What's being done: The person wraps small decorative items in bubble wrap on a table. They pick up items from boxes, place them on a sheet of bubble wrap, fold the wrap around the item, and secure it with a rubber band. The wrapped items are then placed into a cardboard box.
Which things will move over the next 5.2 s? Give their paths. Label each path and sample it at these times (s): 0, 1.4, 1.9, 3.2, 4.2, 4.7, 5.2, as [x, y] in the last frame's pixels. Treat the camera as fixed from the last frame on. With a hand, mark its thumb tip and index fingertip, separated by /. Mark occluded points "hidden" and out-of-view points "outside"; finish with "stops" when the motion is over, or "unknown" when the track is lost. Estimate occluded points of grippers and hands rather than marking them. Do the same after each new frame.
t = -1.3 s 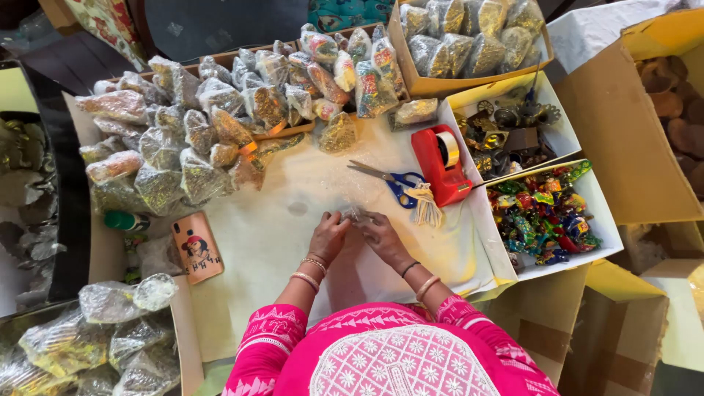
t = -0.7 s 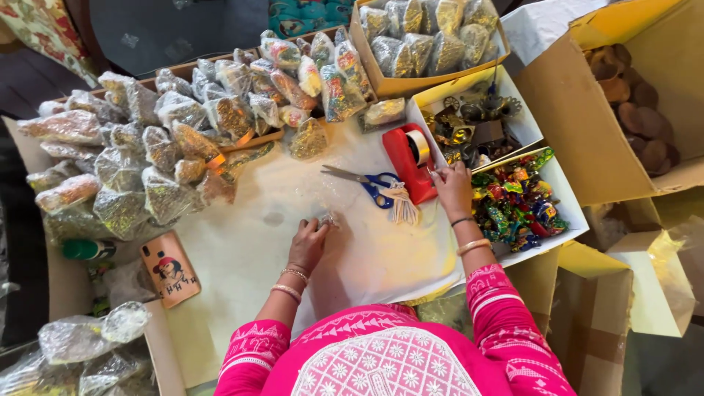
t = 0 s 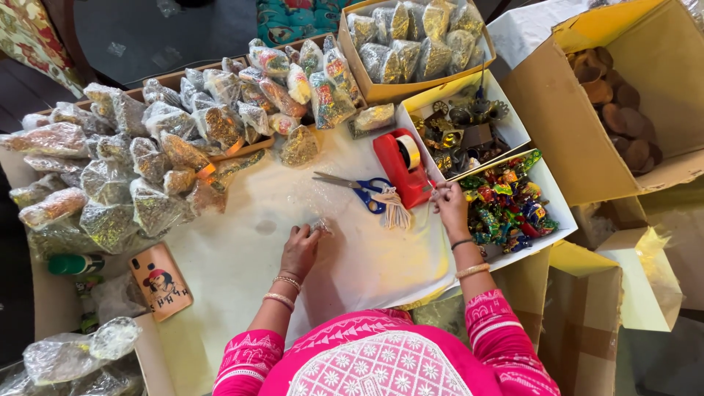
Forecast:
strip of clear tape: [430, 187] [428, 191] [414, 217] [320, 231] hidden hidden hidden
left hand: [315, 239]/[321, 233] [313, 241]/[320, 235] [313, 240]/[318, 235] [313, 240]/[317, 236] [315, 240]/[312, 230] [318, 238]/[312, 238] [305, 247]/[304, 232]
right hand: [434, 191]/[438, 186] [434, 199]/[435, 201] [418, 206]/[420, 208] [322, 236]/[318, 231] [330, 236]/[319, 229] [321, 240]/[317, 224] [317, 240]/[317, 233]

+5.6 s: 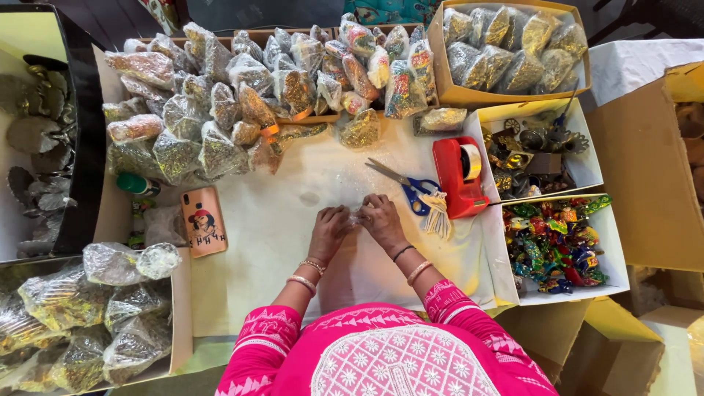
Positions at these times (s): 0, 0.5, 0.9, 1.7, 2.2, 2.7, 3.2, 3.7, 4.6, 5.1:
small bubble-wrapped ornament: [353, 217] [356, 214] [356, 215] [361, 211] [365, 212] [366, 210] [366, 210] [366, 210] [361, 213] [357, 211]
strip of clear tape: hidden hidden hidden hidden [479, 192] [480, 189] [483, 209] [476, 212] [365, 217] hidden
right hand: [358, 222]/[359, 216] [358, 220]/[357, 216] [359, 218]/[358, 215] [450, 188]/[450, 186] [481, 195]/[487, 196] [483, 195]/[483, 194] [481, 210]/[487, 209] [478, 212]/[476, 213] [365, 214]/[369, 214] [359, 210]/[362, 204]

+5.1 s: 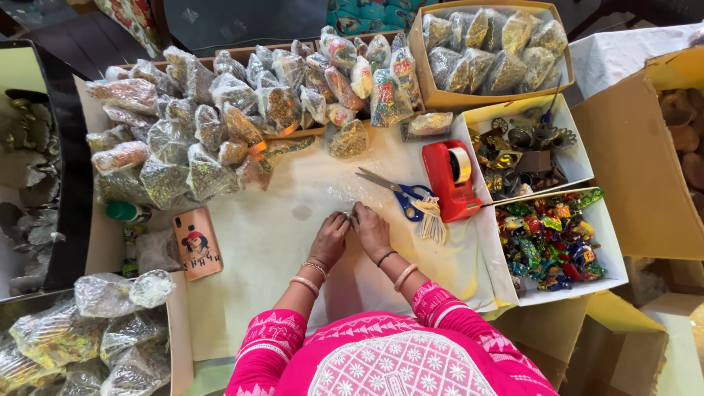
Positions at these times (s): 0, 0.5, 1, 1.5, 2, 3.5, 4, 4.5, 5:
small bubble-wrapped ornament: [351, 218] [354, 218] [355, 217] [356, 218] [357, 218] [332, 210] [300, 171] [253, 124] [249, 108]
left hand: [342, 231]/[349, 222] [339, 231]/[348, 223] [341, 227]/[348, 219] [342, 230]/[349, 220] [342, 230]/[344, 215] [336, 209]/[329, 199] [306, 168]/[296, 160] [258, 116]/[247, 115] [254, 108]/[235, 100]
right hand: [352, 217]/[355, 211] [352, 222]/[351, 216] [353, 223]/[352, 213] [352, 223]/[352, 214] [365, 222]/[363, 209] [397, 223]/[401, 211] [396, 229]/[396, 214] stops

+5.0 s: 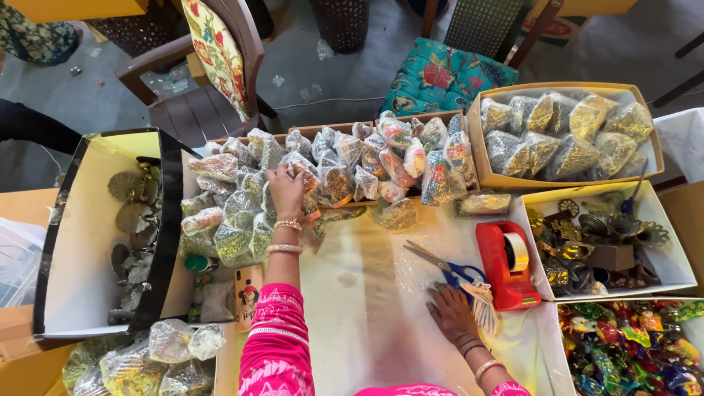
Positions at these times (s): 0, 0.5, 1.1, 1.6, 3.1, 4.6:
white striped cloth: [484, 307] [484, 307] [484, 307] [484, 307] [509, 345] [487, 333]
clear bubble wrap sheet: [409, 274] [409, 274] [409, 274] [409, 274] [410, 309] [404, 297]
left hand: [303, 174]/[289, 166] [308, 186]/[291, 179] [395, 313]/[384, 282] [392, 312]/[381, 283] [386, 310]/[379, 293] [378, 323]/[392, 294]
right hand: [429, 304]/[430, 289] [428, 304]/[429, 288] [438, 301]/[442, 284] [454, 291]/[468, 274] [523, 329]/[524, 329] [582, 212]/[573, 207]

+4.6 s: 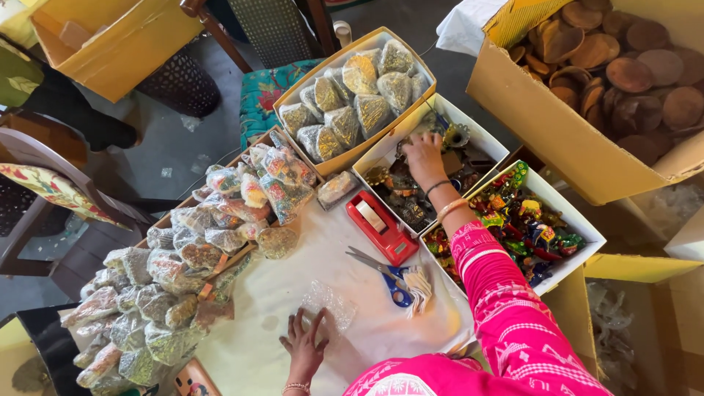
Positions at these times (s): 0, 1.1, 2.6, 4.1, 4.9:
round red tealight holder: hidden [391, 171] [423, 177] [421, 149] [416, 137]
right hand: [410, 151]/[403, 151] [400, 173]/[393, 159] [427, 184]/[425, 163] [426, 155]/[430, 141] [420, 136]/[417, 127]

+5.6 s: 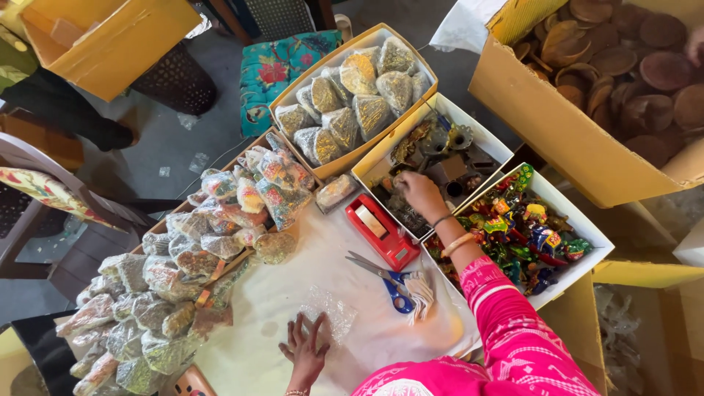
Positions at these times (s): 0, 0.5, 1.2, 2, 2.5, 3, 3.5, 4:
white striped cloth: [419, 295] [419, 295] [419, 295] [419, 295] [419, 295] [419, 295] [419, 293] [363, 327]
small brown figurine: [397, 183] [407, 183] [379, 188] [382, 191] hidden hidden hidden hidden
small square metal box: hidden hidden hidden [414, 198] [399, 216] [353, 295] [331, 317] [336, 317]
left hand: [329, 348]/[323, 316] [329, 348]/[322, 317] [331, 345]/[323, 314] [330, 346]/[323, 315] [337, 338]/[325, 308] [333, 327]/[313, 307] [338, 327]/[323, 306] [345, 333]/[322, 304]
right hand: [398, 184]/[395, 181] [407, 172]/[400, 171] [390, 192]/[374, 183] [407, 205]/[409, 190] [416, 225]/[408, 216] [368, 301]/[358, 293] [408, 313]/[397, 279] [372, 311]/[376, 299]

